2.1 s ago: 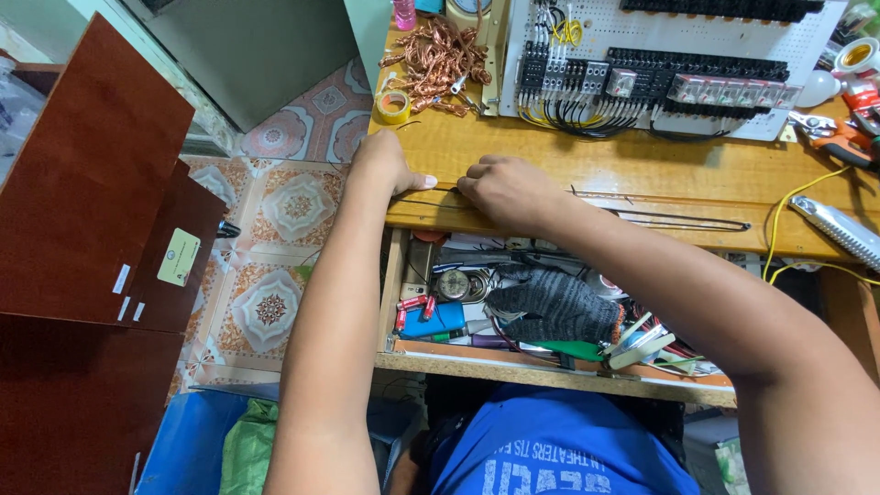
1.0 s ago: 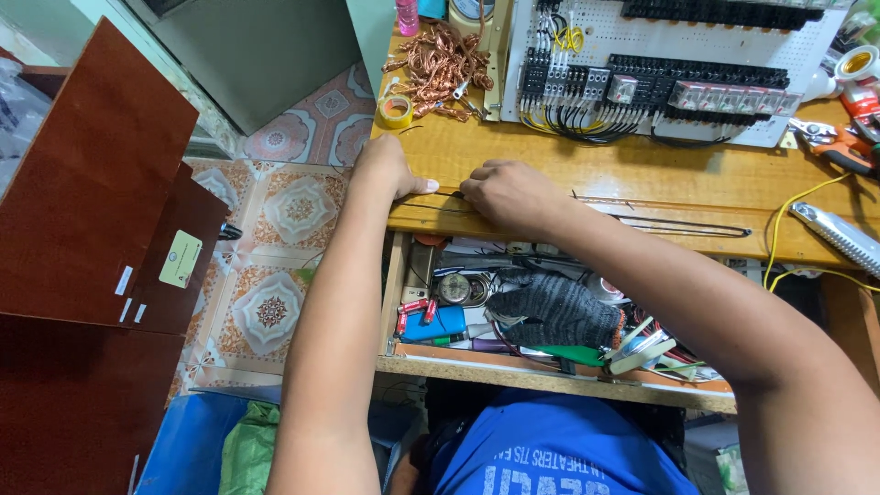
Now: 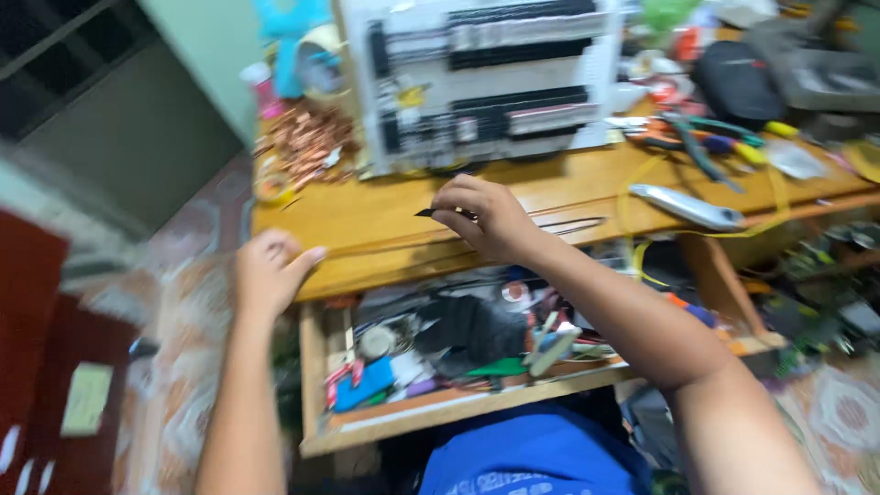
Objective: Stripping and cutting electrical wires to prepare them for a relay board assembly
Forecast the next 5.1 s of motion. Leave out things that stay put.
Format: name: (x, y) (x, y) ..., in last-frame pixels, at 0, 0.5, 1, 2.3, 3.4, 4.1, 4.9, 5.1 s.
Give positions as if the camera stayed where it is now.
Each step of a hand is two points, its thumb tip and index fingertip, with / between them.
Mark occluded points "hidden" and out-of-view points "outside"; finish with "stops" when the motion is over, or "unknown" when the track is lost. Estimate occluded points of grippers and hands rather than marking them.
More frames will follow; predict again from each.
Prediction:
silver and blue utility knife: (687, 208) (687, 208) (680, 213) (507, 257) (509, 266) (505, 263) (512, 276) (503, 279)
black snap-off blade: (440, 213) (512, 261) (467, 237) (433, 230) (445, 233) (442, 233) (454, 241) (457, 243)
thin black wire: (403, 256) (481, 257) (439, 242) (406, 243) (418, 240) (420, 245) (431, 251) (433, 253)
left hand: (323, 254)/(300, 249) (544, 305)/(529, 281) (482, 247)/(474, 252) (458, 233)/(452, 233) (470, 243)/(463, 240) (468, 240)/(460, 248) (480, 247)/(474, 252) (484, 251)/(475, 255)
right hand: (437, 214)/(431, 211) (513, 273)/(512, 240) (666, 249)/(678, 199) (518, 268)/(497, 240) (519, 273)/(499, 247) (511, 273)/(496, 245) (514, 273)/(499, 263) (511, 285)/(499, 265)

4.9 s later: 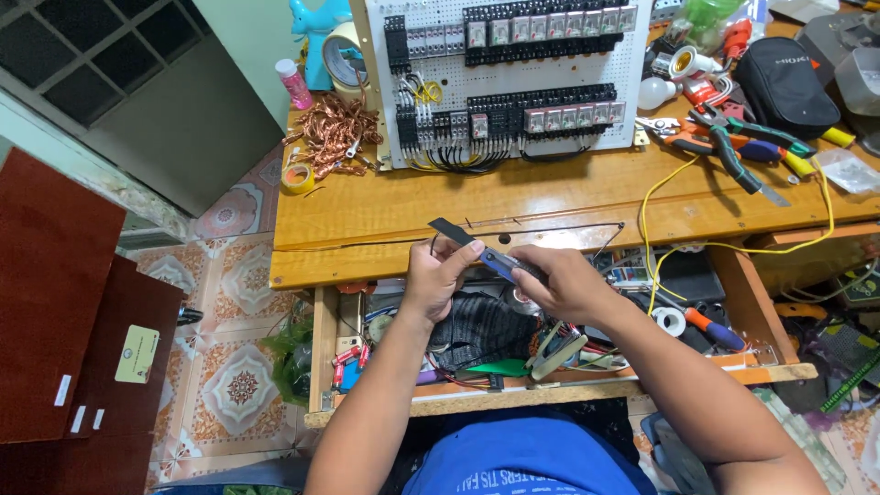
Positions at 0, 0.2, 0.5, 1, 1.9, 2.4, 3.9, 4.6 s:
silver and blue utility knife: (517, 272) (509, 275) (511, 275) (504, 274) (502, 267) (489, 258) (468, 248) (442, 262)
black snap-off blade: (457, 235) (461, 236) (465, 238) (457, 235) (460, 235) hidden (411, 218) (396, 218)
thin black wire: (433, 243) (436, 245) (439, 243) (427, 238) (428, 239) (402, 225) (393, 238) (382, 235)
left hand: (483, 242)/(476, 247) (487, 246)/(479, 250) (490, 250)/(480, 253) (474, 241)/(467, 248) (475, 240)/(465, 247) (439, 223)/(435, 228) (417, 221)/(426, 212) (400, 222)/(410, 218)
right hand: (515, 270)/(502, 259) (513, 282)/(504, 261) (516, 284)/(504, 265) (511, 282)/(499, 266) (521, 254)/(499, 235) (496, 295)/(490, 233) (489, 288)/(482, 237) (561, 225)/(561, 182)

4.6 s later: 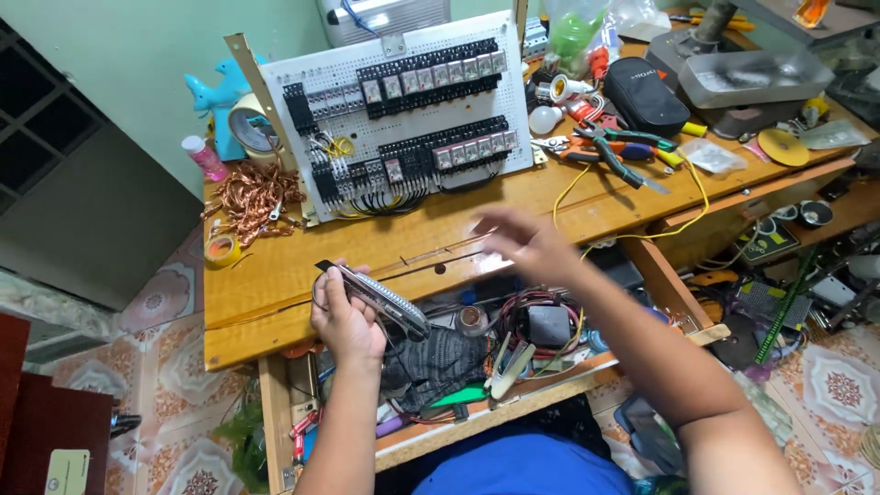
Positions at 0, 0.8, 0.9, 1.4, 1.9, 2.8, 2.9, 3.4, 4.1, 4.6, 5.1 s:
orange-handled wire strippers: (575, 148) (575, 148) (575, 148) (561, 119) (565, 70) (410, 352) (414, 354) (417, 350) (421, 348) (423, 351) (432, 349)
left hand: (331, 270)/(341, 265) (349, 262)/(353, 264) (349, 262)/(352, 262) (349, 262)/(357, 270) (345, 263)/(353, 265) (350, 258)/(353, 254) (351, 257)/(355, 254) (347, 257)/(356, 260) (337, 254)/(351, 256) (346, 253)/(355, 260) (345, 254)/(355, 261)
right hand: (480, 243)/(472, 205) (568, 162)/(571, 137) (567, 162)/(569, 134) (570, 134)/(577, 119) (588, 62)/(599, 69) (410, 300)/(388, 276) (406, 306)/(389, 273) (403, 306)/(388, 277) stops

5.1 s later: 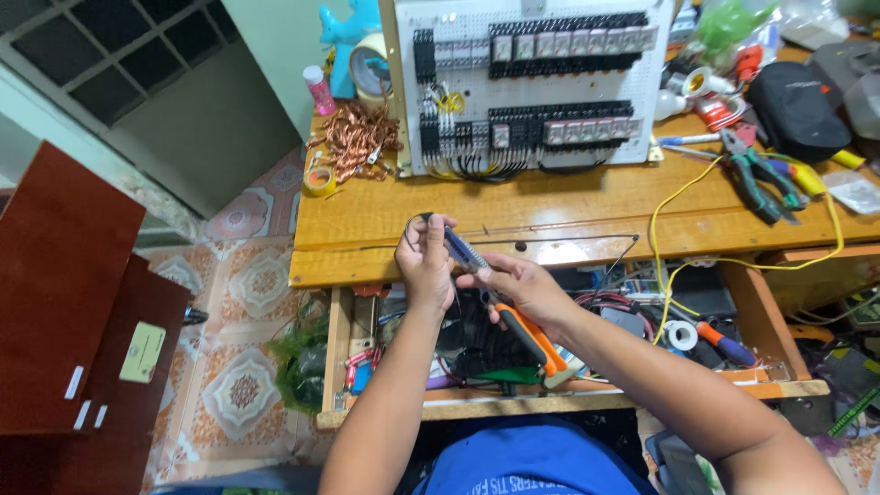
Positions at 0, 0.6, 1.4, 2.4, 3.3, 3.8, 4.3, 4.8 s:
orange-handled wire strippers: (520, 327) (508, 338) (505, 337) (503, 340) (523, 325) (522, 317) (533, 312) (530, 313)
thin black wire: (408, 227) (403, 230) (403, 227) (408, 227) (394, 225) (391, 224) (397, 222) (391, 229)
left hand: (436, 214)/(442, 224) (431, 214)/(438, 224) (430, 213)/(437, 221) (439, 214)/(442, 227) (414, 214)/(422, 223) (408, 214)/(420, 220) (411, 215)/(423, 221) (402, 214)/(415, 218)
right hand: (479, 274)/(469, 254) (474, 282)/(471, 252) (473, 283)/(466, 254) (475, 283)/(469, 258) (483, 286)/(494, 260) stops

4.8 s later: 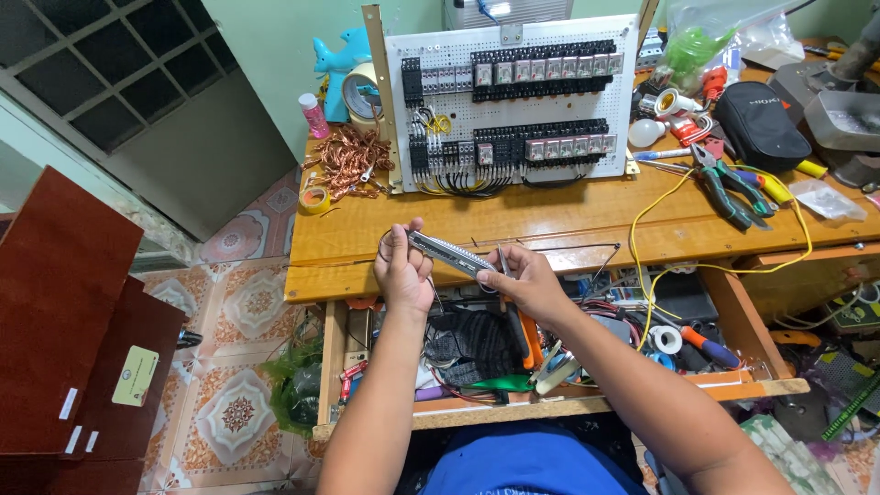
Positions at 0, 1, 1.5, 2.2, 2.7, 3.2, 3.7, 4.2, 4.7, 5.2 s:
silver and blue utility knife: (452, 256) (454, 256) (452, 259) (453, 258) (451, 259) (456, 255) (569, 198) (578, 201) (460, 235) (376, 259)
black snap-off blade: hidden (403, 228) (402, 228) (402, 226) (402, 226) (432, 229) (572, 132) (584, 136) (425, 230) (357, 262)
orange-handled wire strippers: (517, 318) (515, 323) (694, 212) (686, 205) (686, 214) stops
thin black wire: (382, 241) (410, 249) (409, 248) (409, 247) (409, 248) (427, 249) (394, 281) (328, 307) (303, 260) (306, 251)
left hand: (393, 226)/(405, 230) (429, 228)/(442, 234) (425, 227)/(438, 234) (426, 226)/(439, 234) (427, 227)/(439, 234) (471, 245)/(465, 239) (427, 301)/(420, 283) (363, 315)/(340, 320) (335, 258)/(320, 270) (338, 261)/(320, 273)
right hand: (478, 278)/(485, 263) (479, 268)/(484, 254) (669, 142)/(675, 150) (645, 153)/(643, 166) (565, 180)/(555, 198) (458, 287)/(460, 229) (575, 193)/(567, 173) (578, 182)/(575, 178) (445, 244)/(425, 208) (371, 262)/(370, 259)

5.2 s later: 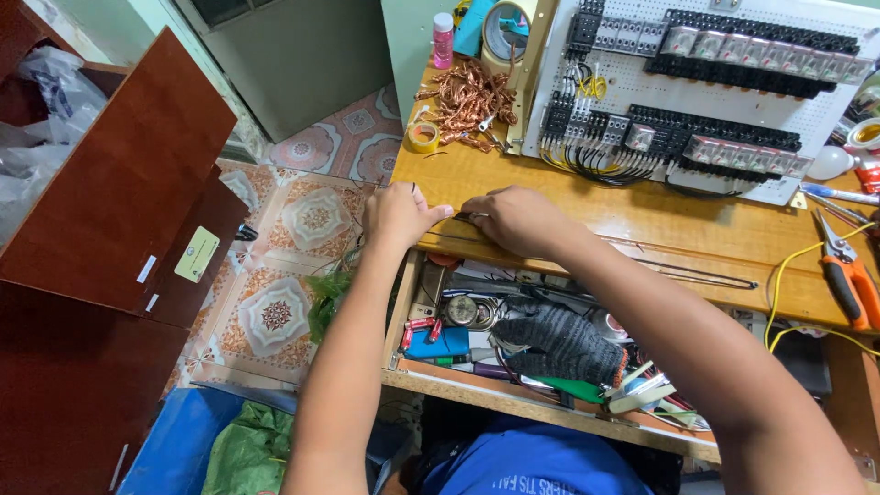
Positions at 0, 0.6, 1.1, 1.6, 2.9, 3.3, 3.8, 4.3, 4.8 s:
silver and blue utility knife: (481, 219) (515, 230) (516, 231) (519, 229) stops

